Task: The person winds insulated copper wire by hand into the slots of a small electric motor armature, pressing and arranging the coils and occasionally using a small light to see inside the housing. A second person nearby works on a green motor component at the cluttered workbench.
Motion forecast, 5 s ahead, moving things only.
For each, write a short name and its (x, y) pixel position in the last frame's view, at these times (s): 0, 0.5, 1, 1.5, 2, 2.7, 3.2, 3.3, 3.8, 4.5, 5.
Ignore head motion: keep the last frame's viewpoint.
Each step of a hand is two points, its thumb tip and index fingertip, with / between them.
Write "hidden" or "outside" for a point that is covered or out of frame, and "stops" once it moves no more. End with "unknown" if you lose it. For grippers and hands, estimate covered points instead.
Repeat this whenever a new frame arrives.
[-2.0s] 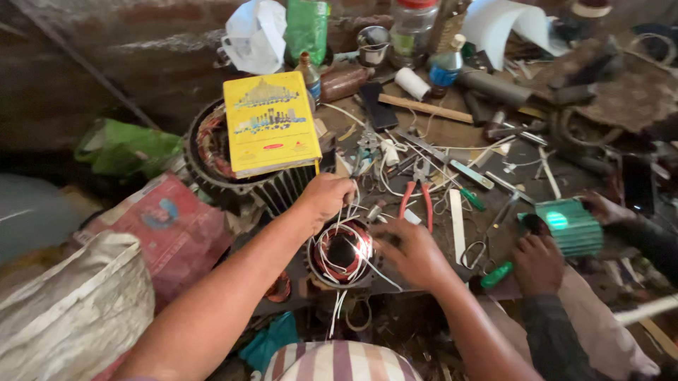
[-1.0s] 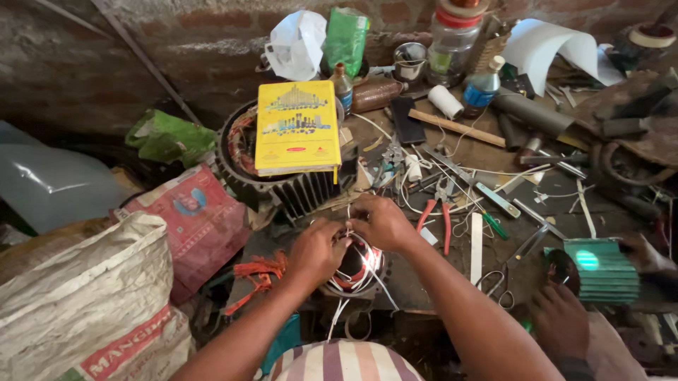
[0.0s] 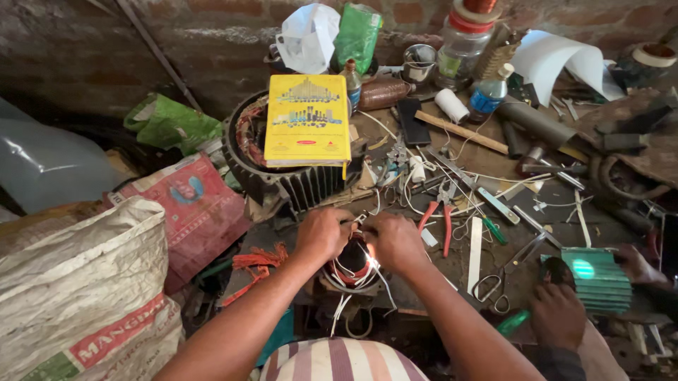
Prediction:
white binding cord: (358, 225) (357, 221) (356, 225) (360, 224) (366, 230) (361, 301) (356, 277) (358, 286) (370, 255) (368, 245) (370, 246)
red-tipped mallet with metal handle: hidden (425, 268) (425, 268) (425, 268) (425, 268) (425, 268) (425, 268) (425, 268) (425, 268) (423, 259) (473, 276)
left hand: (356, 224)/(353, 221) (354, 223)/(359, 215) (346, 227)/(350, 218) (351, 236)/(355, 225) (349, 233)/(352, 234) (359, 239)/(356, 233) (354, 232)/(349, 231) (354, 231)/(349, 229) (364, 262)/(357, 260) (375, 283)/(365, 277) (380, 279)/(365, 283)
right hand: (365, 235)/(365, 229) (362, 244)/(359, 230) (371, 247)/(356, 232) (368, 248)/(358, 229) (374, 259)/(373, 257) (362, 380)/outside (344, 302)/(344, 311) (337, 327)/(341, 333) (381, 261)/(377, 270) (428, 279)/(438, 266) (455, 273)/(453, 252)

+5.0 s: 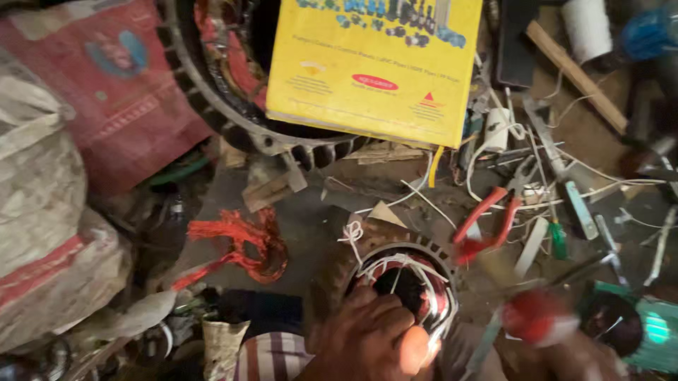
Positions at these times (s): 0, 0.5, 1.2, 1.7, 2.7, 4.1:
white binding cord: (418, 273) (419, 272) (401, 265) (417, 277) (419, 282) (417, 243)
red-tipped mallet with metal handle: (535, 323) (592, 289) (479, 307) (493, 301) (482, 306) (466, 315)
left hand: (428, 338)/(403, 338) (412, 357)/(395, 351) (415, 361)/(400, 346) (406, 376)/(413, 346) (417, 366)/(418, 351) (465, 215)/(481, 214)
right hand: (514, 314)/(519, 284) (535, 328)/(553, 294) (506, 355)/(500, 311) (502, 350)/(494, 298) (503, 355)/(497, 312) (531, 375)/(457, 309)

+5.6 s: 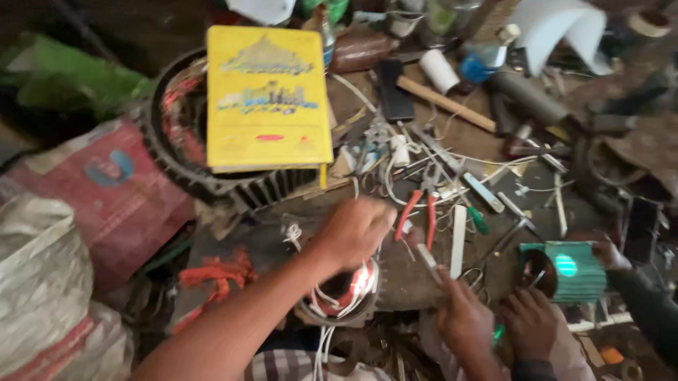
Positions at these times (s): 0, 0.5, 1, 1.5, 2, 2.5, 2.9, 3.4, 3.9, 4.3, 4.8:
white binding cord: (366, 265) (352, 266) (357, 265) (352, 261) (353, 258) (351, 255) (350, 258) (354, 257) (354, 258) (353, 256) (357, 264)
red-tipped mallet with metal handle: (428, 262) (389, 241) (386, 259) stops
small green-handled screwdriver: (474, 213) (474, 213) (492, 210) (516, 206) (508, 257) (418, 207) (405, 293) (441, 316) (514, 251) (359, 212) (323, 219)
left hand: (389, 218)/(373, 230) (345, 305)/(336, 305) (348, 296)/(335, 304) (353, 300)/(343, 300) (355, 306)/(347, 295) (356, 304)/(345, 292) (353, 312)/(349, 300) (355, 308)/(349, 300) (353, 304)/(343, 298) (354, 301)/(343, 299) (359, 299)/(354, 298)
right hand: (442, 297)/(440, 270) (390, 261)/(392, 244) (442, 222)/(462, 210) (513, 209)/(525, 203) (567, 262)/(477, 268) (488, 197)/(419, 216) (444, 312)/(392, 282) (475, 339)/(419, 300) (553, 270)/(493, 250) (380, 217)/(390, 204) (359, 250)/(362, 241)

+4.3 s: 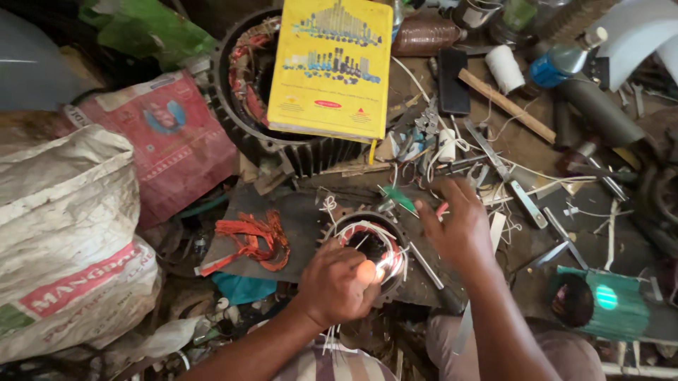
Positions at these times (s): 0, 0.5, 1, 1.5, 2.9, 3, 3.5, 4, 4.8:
white binding cord: (383, 238) (385, 246) (387, 247) (408, 243) (378, 353) (372, 343) (363, 342) (367, 289) (369, 308)
small green-handled screwdriver: (396, 197) (359, 199) stops
left hand: (376, 282)/(366, 277) (382, 280)/(377, 278) (383, 282)/(376, 282) (402, 243)/(394, 246) (360, 273)/(346, 272) (356, 268)/(340, 269) (356, 274)/(350, 283) (360, 283)/(354, 285) (363, 280)/(342, 281)
right hand: (418, 205)/(430, 195) (389, 234)/(393, 226) (390, 246)/(390, 236) (431, 239)/(424, 228) (579, 277)/(602, 273) (552, 264)/(566, 252) (414, 365)/(404, 356) (374, 298)/(381, 301) (429, 286)/(432, 275)

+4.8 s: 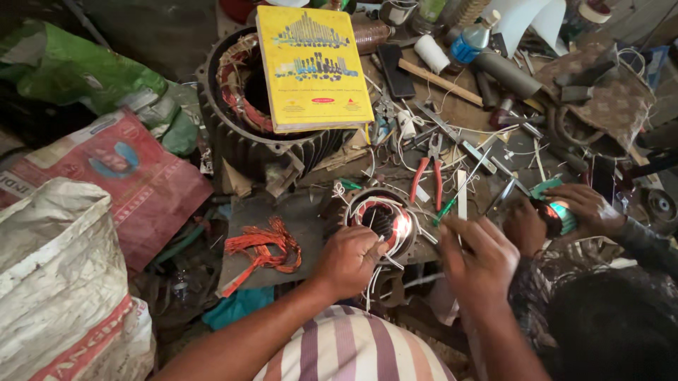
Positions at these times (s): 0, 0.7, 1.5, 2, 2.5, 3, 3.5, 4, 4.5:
white binding cord: (400, 265) (396, 262) (395, 262) (396, 261) (394, 261) (395, 261) (396, 262) (395, 261) (416, 256)
left hand: (386, 245)/(366, 254) (388, 246)/(369, 256) (388, 246)/(370, 256) (389, 247)/(372, 257) (388, 248)/(373, 255) (389, 250)/(375, 256) (388, 249)/(374, 256) (388, 248)/(373, 256) (412, 209)/(396, 219)
right hand: (444, 228)/(445, 218) (411, 217)/(410, 209) (416, 204)/(413, 195) (413, 202)/(412, 192) (412, 199)/(412, 188) (409, 203)/(408, 192) (415, 200)/(417, 192) (412, 200)/(415, 189) (442, 303)/(412, 263)

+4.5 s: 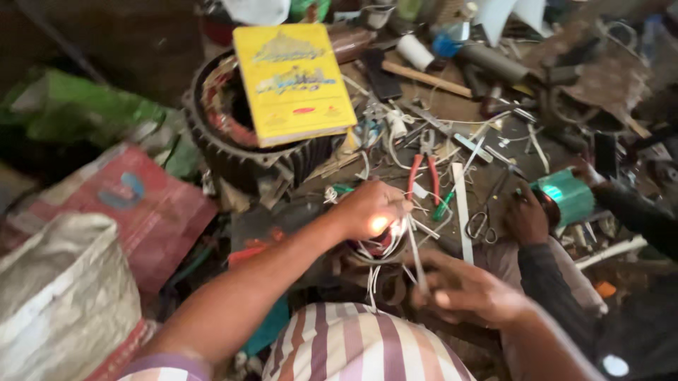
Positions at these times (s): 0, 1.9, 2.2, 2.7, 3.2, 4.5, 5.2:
white binding cord: (414, 252) (399, 198) (381, 209) (459, 284) (405, 209) (376, 183) (375, 186)
left hand: (405, 207)/(392, 217) (386, 173)/(405, 153) (408, 150)/(400, 161) (409, 154)/(399, 165) (400, 163)/(385, 180) (371, 208)/(376, 196) (366, 204)/(376, 190)
right hand: (443, 296)/(412, 260) (360, 234)/(365, 222) (408, 242)/(400, 231) (452, 172)/(449, 164) (440, 247)/(441, 237) (378, 184)/(385, 181) (374, 220)/(375, 216)

